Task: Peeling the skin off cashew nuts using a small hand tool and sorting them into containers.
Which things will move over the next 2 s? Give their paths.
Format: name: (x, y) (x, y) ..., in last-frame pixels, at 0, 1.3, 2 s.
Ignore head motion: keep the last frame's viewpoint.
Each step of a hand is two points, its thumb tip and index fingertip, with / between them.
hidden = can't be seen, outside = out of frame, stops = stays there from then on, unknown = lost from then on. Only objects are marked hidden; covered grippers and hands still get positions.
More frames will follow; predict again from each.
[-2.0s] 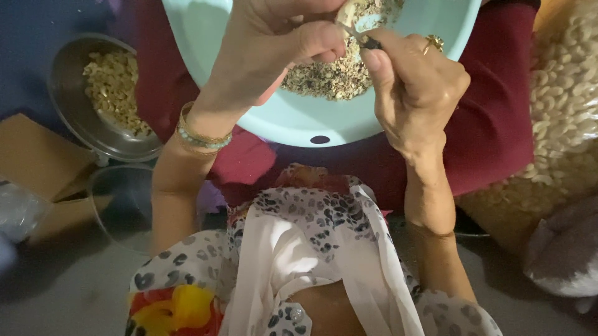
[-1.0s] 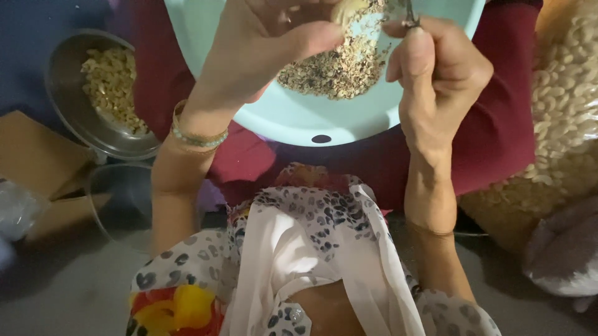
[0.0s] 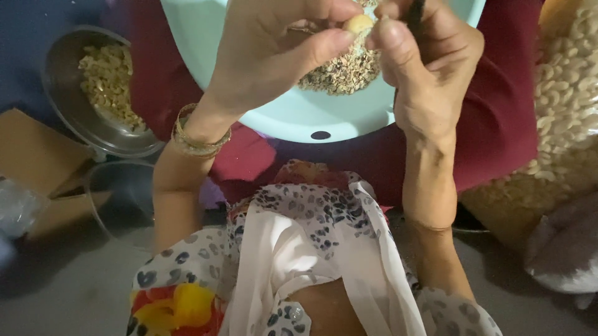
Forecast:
small black-handled peeling knife: (416, 11) (399, 26) (396, 19)
left hand: (346, 43)/(355, 24) (355, 39)/(355, 16) (331, 43)/(330, 31)
right hand: (386, 29)/(381, 16) (371, 40)/(384, 12) (380, 31)/(364, 25)

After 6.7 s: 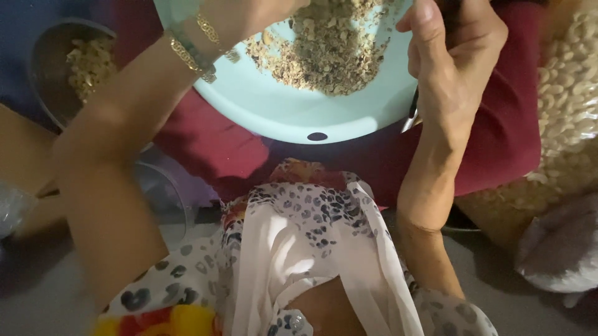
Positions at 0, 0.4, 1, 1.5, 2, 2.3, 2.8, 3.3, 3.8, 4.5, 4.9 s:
small black-handled peeling knife: (414, 105) (414, 106) outside (388, 38) (388, 42) (385, 43) (391, 41) (434, 39) (445, 35) (399, 29) (429, 34)
cashew nut with skin patches: hidden hidden (369, 0) outside (372, 3) (372, 3) (380, 2) (398, 20) (391, 13) (385, 18) (392, 11)
right hand: (426, 8)/(413, 2) (419, 3)/(406, 14) (418, 15)/outside (385, 46)/(373, 32) (384, 50)/(373, 36) (378, 50)/(372, 32) (388, 47)/(380, 28) (397, 35)/(422, 9) (406, 45)/(432, 0) (392, 28)/(405, 5) (386, 31)/(413, 14)

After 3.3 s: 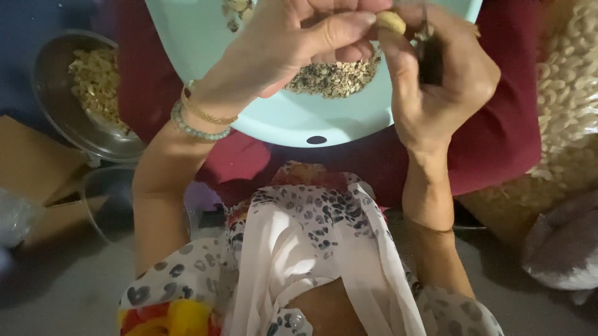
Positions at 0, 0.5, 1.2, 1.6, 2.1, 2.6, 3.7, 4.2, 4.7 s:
small black-handled peeling knife: (426, 39) (435, 36) (393, 31) (421, 35) (398, 48) (393, 55) (395, 48) (385, 50) (382, 44)
cashew nut with skin patches: (390, 22) (381, 16) (376, 21) (382, 14) (376, 12) (373, 26) (367, 15) stops
left hand: (366, 26)/(388, 12) (359, 20)/(379, 2) (355, 15)/(373, 7) (363, 32)/(376, 9) (355, 31)/(374, 10) (351, 49)/(374, 11) (352, 42)/(348, 29) (353, 45)/(340, 29) (350, 33)/(340, 38)
right hand: (390, 37)/(413, 10) (398, 47)/(422, 2) (386, 30)/(397, 7) (378, 33)/(403, 16) (389, 52)/(380, 36) (385, 58)/(378, 48) (388, 50)/(381, 41) (374, 50)/(379, 40) (377, 39)/(384, 24)

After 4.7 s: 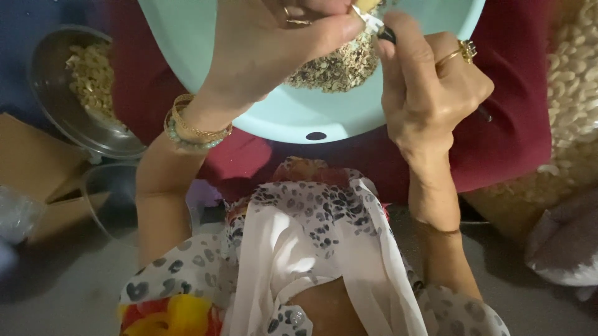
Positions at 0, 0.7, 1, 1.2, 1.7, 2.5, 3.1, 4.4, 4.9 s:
small black-handled peeling knife: (386, 34) (393, 40) (392, 42) (398, 45) (395, 38) (396, 27) (406, 29) (406, 29) (394, 32)
cashew nut with skin patches: (366, 6) (366, 7) (367, 7) (368, 9) (369, 9) (370, 9) (363, 10) (370, 17) (369, 20)
left hand: (351, 23)/(340, 28) (342, 25)/(348, 20) (341, 25)/(351, 18) (344, 26)/(359, 11) (349, 30)/(364, 15) (346, 18)/(362, 8) (344, 23)/(354, 11) (346, 26)/(356, 26) (343, 27)/(357, 24)
right hand: (381, 29)/(388, 12) (384, 43)/(378, 33) (381, 48)/(375, 38) (393, 50)/(378, 43) (387, 36)/(383, 31) (387, 30)/(393, 12) (403, 34)/(385, 28) (404, 33)/(392, 22) (392, 38)/(380, 33)

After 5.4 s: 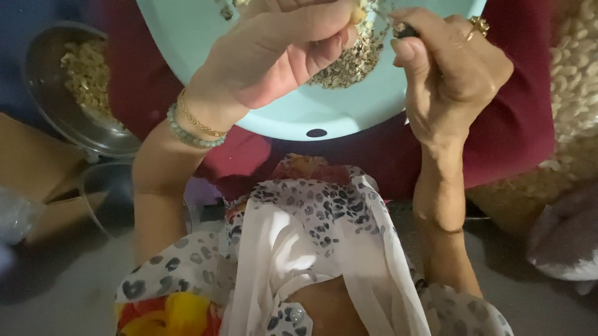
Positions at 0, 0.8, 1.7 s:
small black-handled peeling knife: (404, 31) (428, 11) (436, 12)
left hand: (333, 14)/(344, 10) (341, 33)/(375, 9) (343, 20)/(363, 14)
right hand: (392, 34)/(397, 16) (416, 3)/outside (395, 32)/(389, 13)

